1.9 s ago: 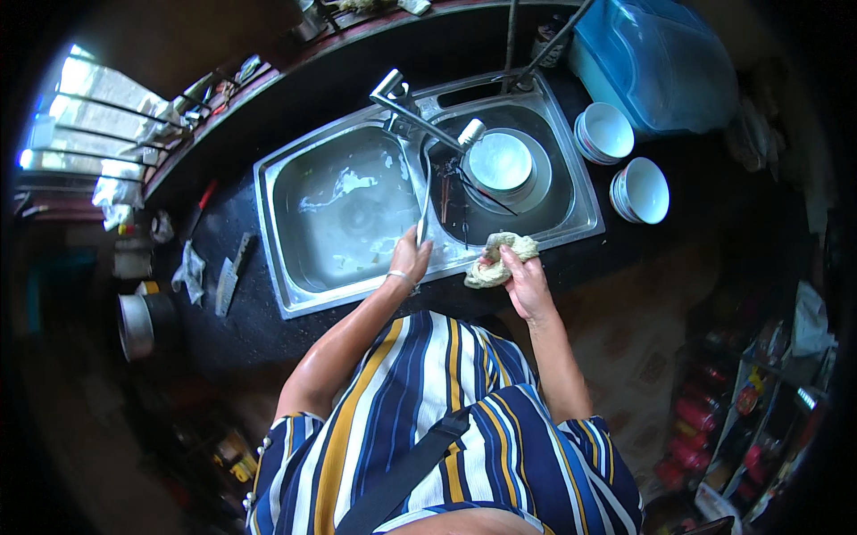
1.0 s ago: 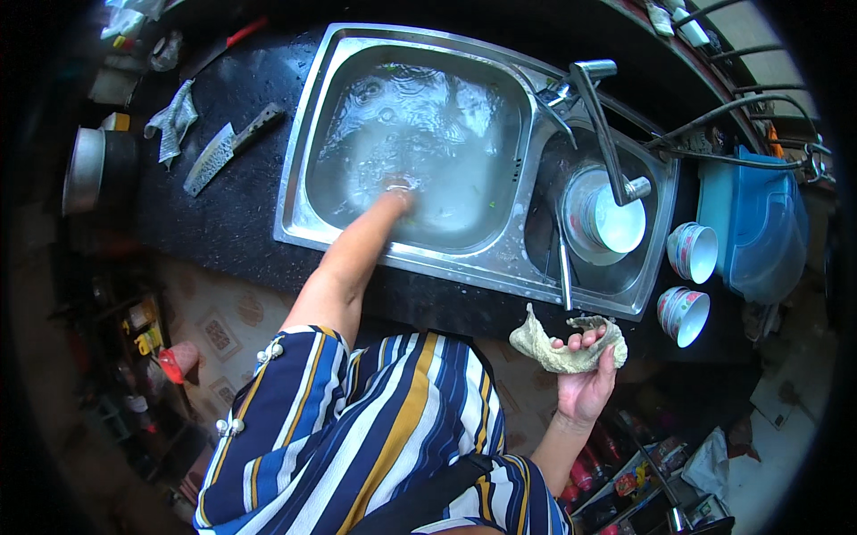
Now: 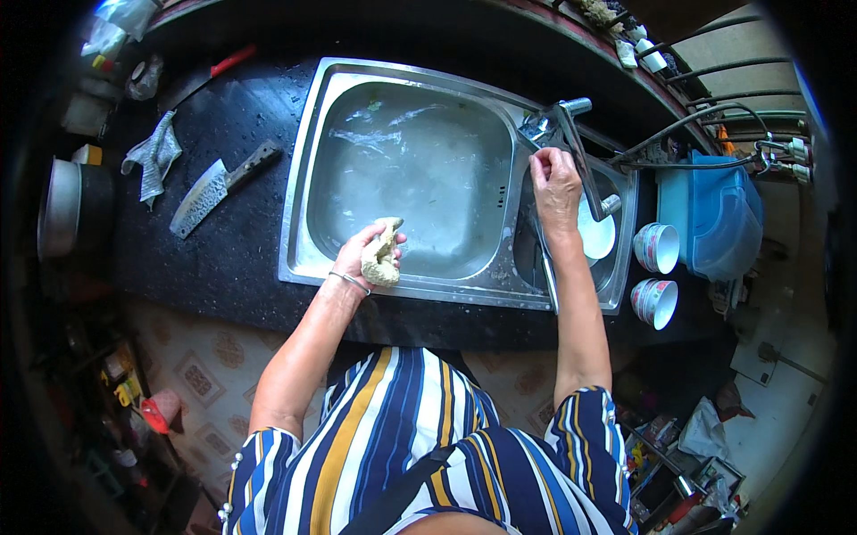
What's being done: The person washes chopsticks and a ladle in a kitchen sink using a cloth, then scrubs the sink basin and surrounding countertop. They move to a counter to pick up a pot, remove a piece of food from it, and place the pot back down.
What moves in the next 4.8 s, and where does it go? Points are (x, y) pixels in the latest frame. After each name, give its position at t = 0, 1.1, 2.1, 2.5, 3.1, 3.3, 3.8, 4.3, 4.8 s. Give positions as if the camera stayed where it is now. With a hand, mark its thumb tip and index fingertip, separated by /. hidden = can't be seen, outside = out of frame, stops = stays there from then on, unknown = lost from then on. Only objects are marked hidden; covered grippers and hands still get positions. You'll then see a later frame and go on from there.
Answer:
yellowish dishcloth: (383, 253) (329, 269) (328, 273) (341, 270) (334, 273) (335, 272) (340, 271) (344, 262) (352, 250)
round metal drain stopper: hidden hidden hidden hidden hidden hidden hidden (473, 249) (253, 130)
hammered cleaver with dark handle: (221, 187) (221, 187) (221, 187) (221, 187) (221, 187) (221, 187) (221, 187) (221, 187) (195, 199)
left hand: (380, 223)/(394, 225) (323, 236)/(335, 231) (324, 244)/(336, 240) (337, 241)/(349, 240) (331, 244)/(342, 244) (331, 244)/(342, 243) (335, 241)/(347, 242) (340, 235)/(353, 238) (343, 222)/(356, 218)
right hand: (536, 159)/(542, 157) (394, 214)/(396, 206) (408, 189)/(411, 179) (426, 181)/(428, 183) (419, 184)/(419, 181) (418, 194)/(416, 184) (453, 253)/(455, 251) (471, 253)/(473, 243) (265, 135)/(268, 92)

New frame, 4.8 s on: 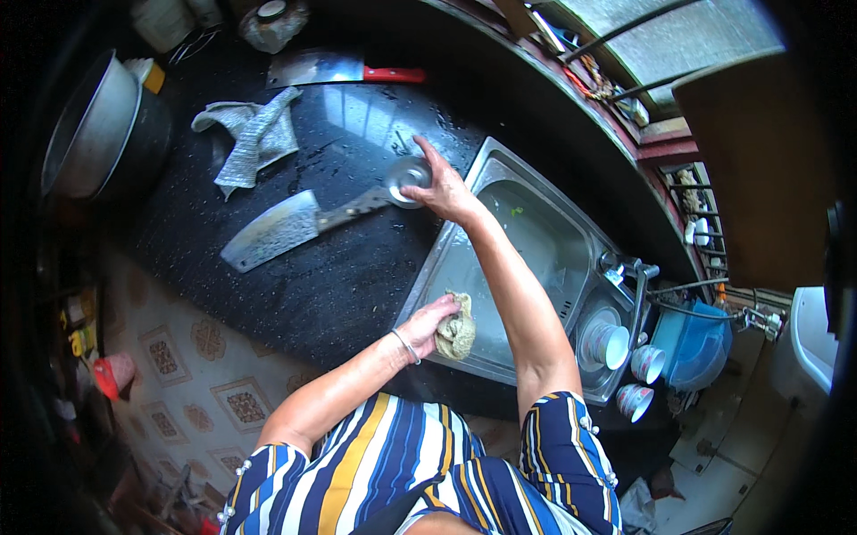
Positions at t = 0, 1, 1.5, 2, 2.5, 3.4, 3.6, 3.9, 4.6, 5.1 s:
yellowish dishcloth: (457, 329) (555, 171) (652, 273) (611, 245) (477, 125) (339, 297) (410, 327) (504, 335) (468, 283) (462, 295)
hammered cleaver with dark handle: (305, 222) (281, 222) stops
left hand: (457, 303)/(463, 301) (556, 184)/(554, 171) (661, 263)/(659, 257) (605, 235)/(610, 244) (452, 130)/(460, 121) (323, 332)/(325, 302) (419, 360)/(432, 351) (500, 326)/(516, 323) (457, 275)/(451, 282) (473, 274)/(478, 280)
right hand: (407, 187)/(422, 140) (523, 375)/(521, 363) (552, 389)/(550, 378) (545, 395)/(545, 386) (517, 394)/(515, 384) (452, 399)/(448, 390) (465, 383)/(463, 368) (512, 312)/(498, 309) (474, 287)/(476, 281) (483, 262)/(480, 265)

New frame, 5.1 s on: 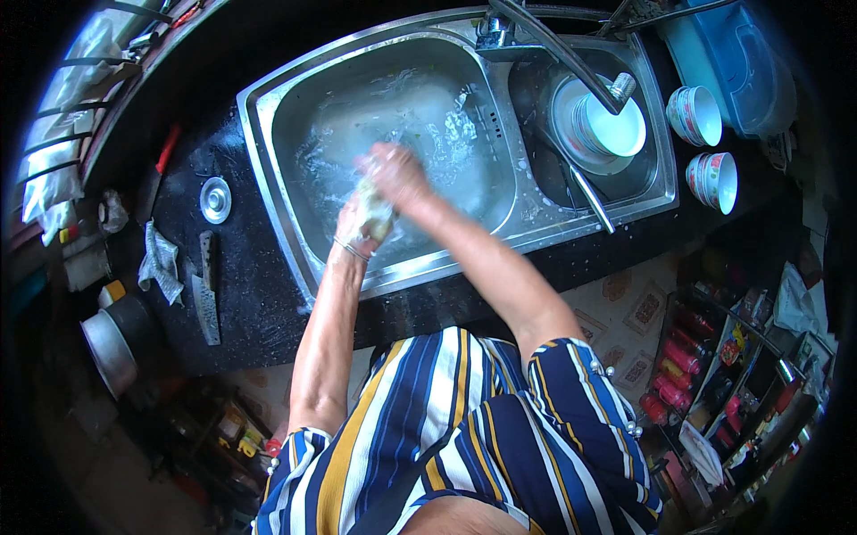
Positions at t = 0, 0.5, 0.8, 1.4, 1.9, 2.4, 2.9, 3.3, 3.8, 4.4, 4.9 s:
yellowish dishcloth: (374, 207) (344, 227) (350, 235) (356, 226) (406, 188) (362, 209) (390, 174) (382, 183) (295, 118) (408, 65) (467, 91)
left hand: (367, 180)/(382, 178) (358, 192)/(371, 194) (365, 182)/(379, 175) (349, 196)/(367, 206) (377, 174)/(396, 177) (352, 185)/(373, 191) (367, 184)/(363, 183) (295, 199)/(266, 173) (297, 199)/(263, 175) (291, 203)/(259, 179) (290, 196)/(258, 172)
right hand: (356, 165)/(369, 165) (335, 229)/(336, 212) (324, 202)/(338, 204) (338, 233)/(340, 228) (419, 139)/(424, 142) (328, 244)/(336, 238) (414, 131)/(419, 124) (359, 191)/(357, 179) (285, 113)/(292, 112) (417, 43)/(408, 54) (488, 87)/(470, 79)

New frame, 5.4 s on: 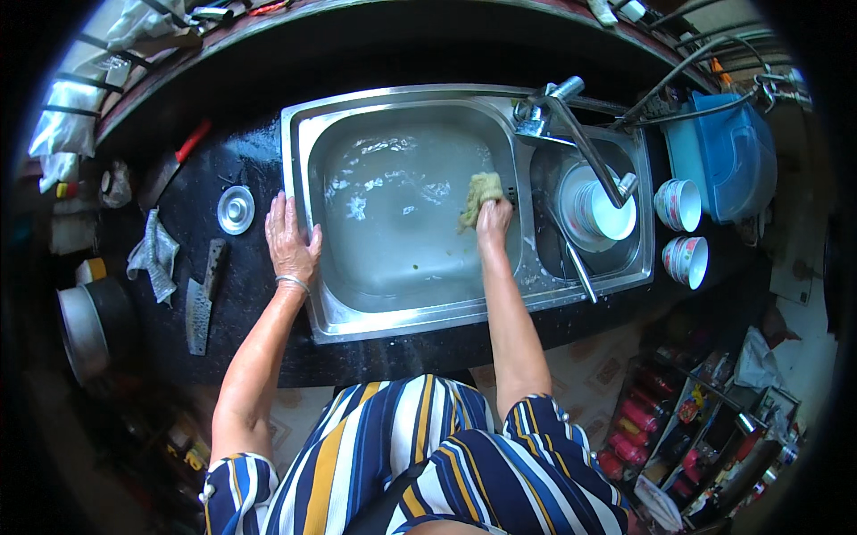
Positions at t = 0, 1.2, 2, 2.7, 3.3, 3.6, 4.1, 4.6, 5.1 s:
yellowish dishcloth: (482, 195) (508, 119) (490, 286) (373, 240) (310, 134) (310, 133) (334, 271) (386, 293) (397, 247)
left hand: (313, 227)/(290, 197) (318, 224)/(297, 193) (322, 217)/(299, 189) (307, 219)/(302, 200) (309, 222)/(303, 202) (308, 222)/(303, 201) (299, 218)/(298, 199) (295, 218)/(291, 200) (366, 240)/(362, 233)
right hand: (485, 186)/(478, 186) (494, 126)/(506, 121) (495, 307)/(498, 304) (382, 210)/(385, 209) (315, 130)/(310, 127) (315, 131)/(310, 119) (330, 280)/(334, 270) (401, 324)/(397, 312) (395, 244)/(397, 238)

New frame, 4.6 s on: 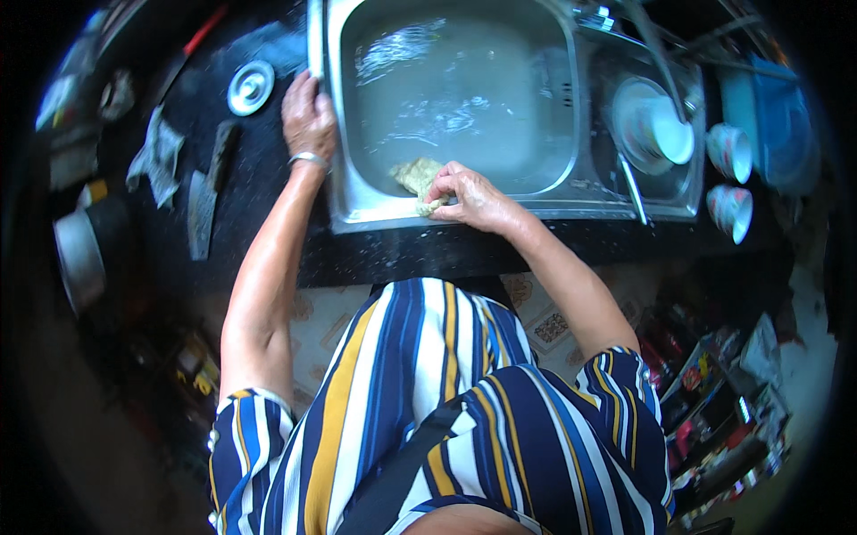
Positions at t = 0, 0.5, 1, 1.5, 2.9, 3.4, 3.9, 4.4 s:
yellowish dishcloth: (420, 181) (433, 139) (390, 132) (424, 136) (418, 140) (417, 97) (433, 64) (394, 49)
left hand: (319, 95)/(316, 78) (398, 127)/(393, 123) (381, 109)/(403, 115) (385, 133)/(360, 124) (432, 101)/(442, 116) (417, 73)/(448, 77) (452, 50)/(475, 55) (395, 56)/(416, 70)
right hand: (435, 217)/(431, 203) (431, 134)/(432, 130) (346, 158)/(360, 143) (472, 101)/(477, 103) (435, 102)/(438, 99) (423, 89)/(422, 75) (407, 65)/(413, 65) (369, 55)/(385, 58)

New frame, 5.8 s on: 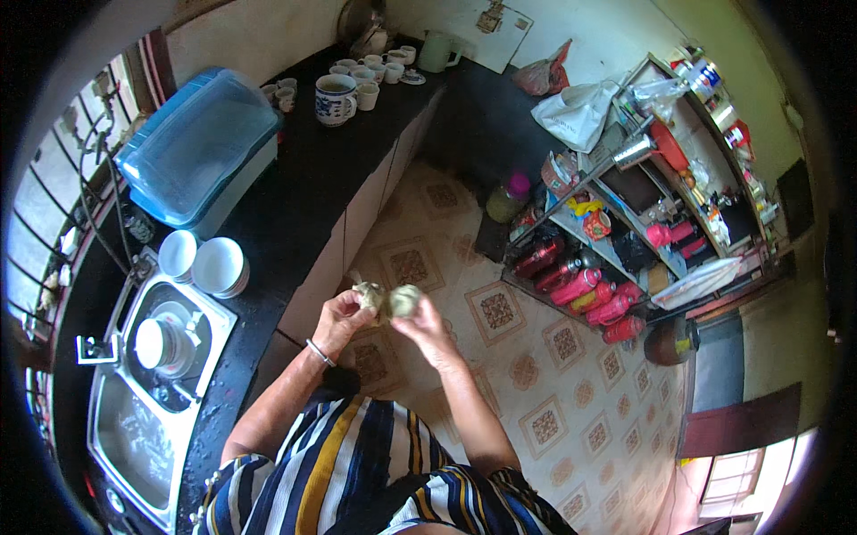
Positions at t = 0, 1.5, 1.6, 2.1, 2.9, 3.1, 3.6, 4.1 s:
yellowish dishcloth: (387, 301) (384, 136) (383, 120) (387, 118) (259, 219) (270, 281) (245, 338) (204, 429)
left hand: (375, 310)/(372, 305) (364, 127)/(362, 122) (367, 140)/(365, 138) (375, 164)/(371, 162) (446, 354)/(440, 357) (459, 374)/(454, 379) (423, 414)/(419, 418) (434, 469)/(434, 467)
right hand: (399, 316)/(404, 293) (392, 133)/(389, 132) (389, 118)/(387, 114) (390, 129)/(387, 118) (268, 234)/(258, 220) (283, 272)/(270, 266) (263, 345)/(250, 329) (219, 431)/(202, 418)

